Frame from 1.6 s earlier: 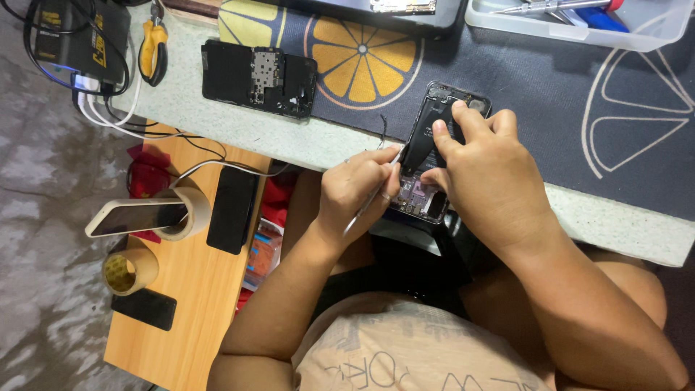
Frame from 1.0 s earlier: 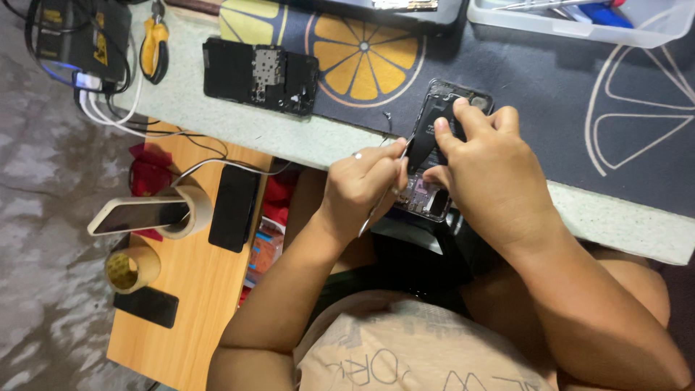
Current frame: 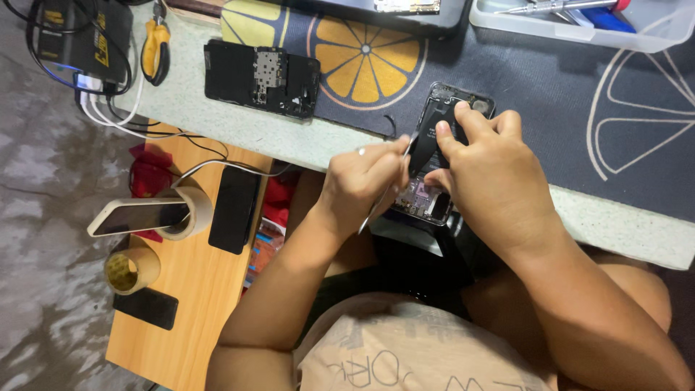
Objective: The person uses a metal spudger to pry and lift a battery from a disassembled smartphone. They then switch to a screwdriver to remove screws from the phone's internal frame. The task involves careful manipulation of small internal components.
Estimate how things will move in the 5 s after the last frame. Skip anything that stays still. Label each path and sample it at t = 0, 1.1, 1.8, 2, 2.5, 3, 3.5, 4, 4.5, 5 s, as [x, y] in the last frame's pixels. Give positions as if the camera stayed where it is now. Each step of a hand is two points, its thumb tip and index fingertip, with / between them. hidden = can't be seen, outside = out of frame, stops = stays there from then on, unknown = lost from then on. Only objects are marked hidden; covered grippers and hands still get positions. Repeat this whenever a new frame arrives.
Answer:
metal spudger: [386, 188] [371, 194] [384, 198] [380, 206] [385, 189] [380, 195] [385, 190] [392, 172] [379, 179] [384, 185]
left hand: [406, 163]/[396, 166] [394, 168]/[381, 173] [401, 177]/[391, 184] [402, 169]/[392, 176] [402, 170]/[392, 173] [401, 165]/[391, 168] [404, 167]/[403, 159] [411, 150]/[410, 144] [406, 151]/[403, 146] [401, 168]/[393, 167]

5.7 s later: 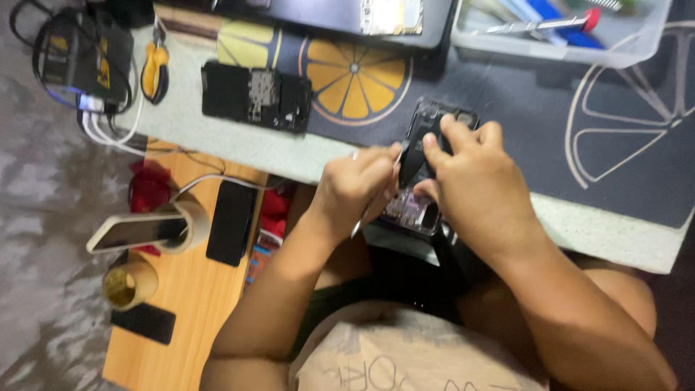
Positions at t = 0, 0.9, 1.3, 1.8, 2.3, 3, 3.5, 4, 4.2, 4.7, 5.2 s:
metal spudger: [377, 194] [373, 180] [372, 180] [376, 184] [384, 178] [379, 177] [386, 155] [388, 162] [385, 161] [391, 162] [390, 170]
left hand: [398, 165]/[392, 168] [396, 163]/[385, 163] [395, 160]/[386, 161] [396, 158]/[390, 158] [399, 151]/[403, 136] [404, 147]/[404, 135] [409, 137]/[404, 131] [406, 137]/[408, 123] [404, 136]/[406, 122] [409, 146]/[411, 125] [413, 146]/[413, 132]

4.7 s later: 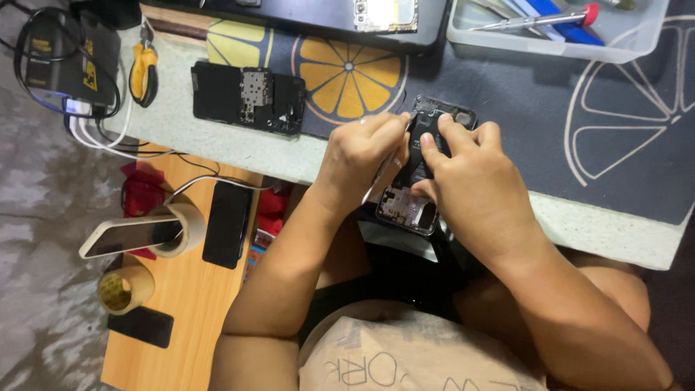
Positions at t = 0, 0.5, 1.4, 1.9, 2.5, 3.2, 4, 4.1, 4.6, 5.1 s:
metal spudger: [387, 163] [385, 171] [385, 162] [376, 165] [377, 158] [381, 155] [380, 155] [385, 145] [381, 147] [325, 133]
left hand: [404, 147]/[406, 126] [408, 147]/[408, 133] [402, 140]/[404, 120] [399, 141]/[394, 137] [399, 140]/[394, 132] [401, 134]/[402, 120] [407, 120]/[392, 125] [406, 133]/[406, 116] [407, 124]/[398, 120] [364, 110]/[355, 111]

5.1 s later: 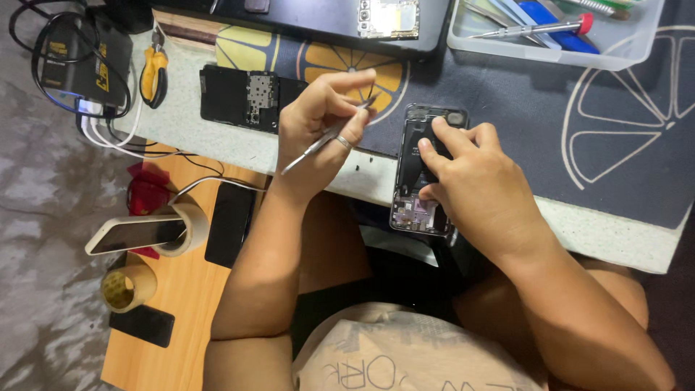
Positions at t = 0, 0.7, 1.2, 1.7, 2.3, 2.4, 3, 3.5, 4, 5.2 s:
metal spudger: [328, 137] [366, 131] [323, 160] [336, 191] [282, 169] [281, 177] [321, 183] [357, 201] [375, 196] [377, 193]
left hand: [366, 115]/[357, 116] [393, 82]/[383, 89] [358, 155]/[343, 137] [355, 175]/[347, 162] [318, 140]/[309, 129] [316, 133]/[316, 108] [362, 178]/[354, 158] [381, 181]/[379, 170] [389, 178]/[391, 168] [393, 172]/[396, 162]
right hand: [425, 200]/[422, 146] [426, 198]/[421, 143] [416, 194]/[414, 143] [370, 175]/[363, 154] [377, 167]/[363, 151] [371, 171]/[364, 165] [417, 190]/[417, 134] [427, 198]/[412, 150] [430, 199]/[410, 158] [429, 196]/[408, 158]

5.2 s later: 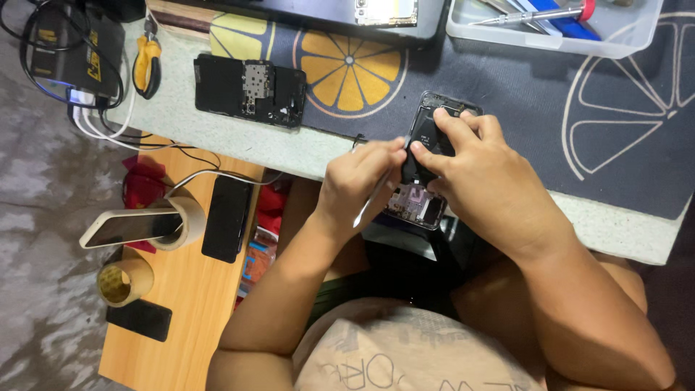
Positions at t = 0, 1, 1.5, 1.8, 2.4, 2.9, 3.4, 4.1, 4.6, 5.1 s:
metal spudger: [379, 185] [381, 183] [366, 211] [369, 210] [368, 204] [372, 195] [368, 202] [371, 199] [369, 192] [368, 194]
left hand: [396, 163]/[399, 154] [396, 163]/[400, 150] [388, 190]/[384, 183] [390, 189]/[389, 182] [394, 184]/[389, 177] [393, 181]/[388, 176] [397, 182]/[391, 176] [396, 177]/[389, 175] [392, 180]/[384, 175] [395, 176]/[385, 170]

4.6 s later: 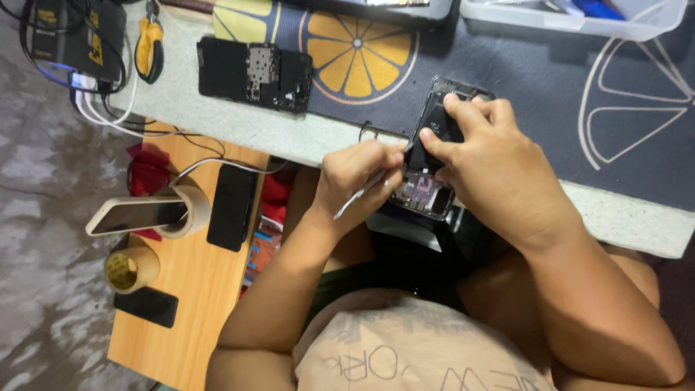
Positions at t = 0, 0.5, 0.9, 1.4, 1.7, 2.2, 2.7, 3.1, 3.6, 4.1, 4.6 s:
metal spudger: [371, 184] [370, 185] [373, 176] [370, 185] [370, 183] [368, 194] [376, 168] [293, 158] [328, 200] [342, 166] [380, 205]
left hand: [395, 171]/[386, 165] [398, 166]/[388, 160] [399, 168]/[390, 158] [400, 166]/[391, 161] [396, 168]/[389, 160] [399, 173]/[390, 167] [412, 133]/[394, 141] [324, 128]/[316, 127] [360, 179]/[358, 170] [353, 152]/[361, 140] [393, 184]/[397, 181]
right hand: [444, 179]/[423, 139] [445, 175]/[422, 139] [443, 179]/[422, 139] [445, 177]/[422, 137] [442, 179]/[421, 139] [443, 178]/[421, 140] [439, 181]/[420, 138] [443, 180]/[423, 137] [425, 176]/[401, 160] [429, 177]/[406, 164] [428, 182]/[411, 168]

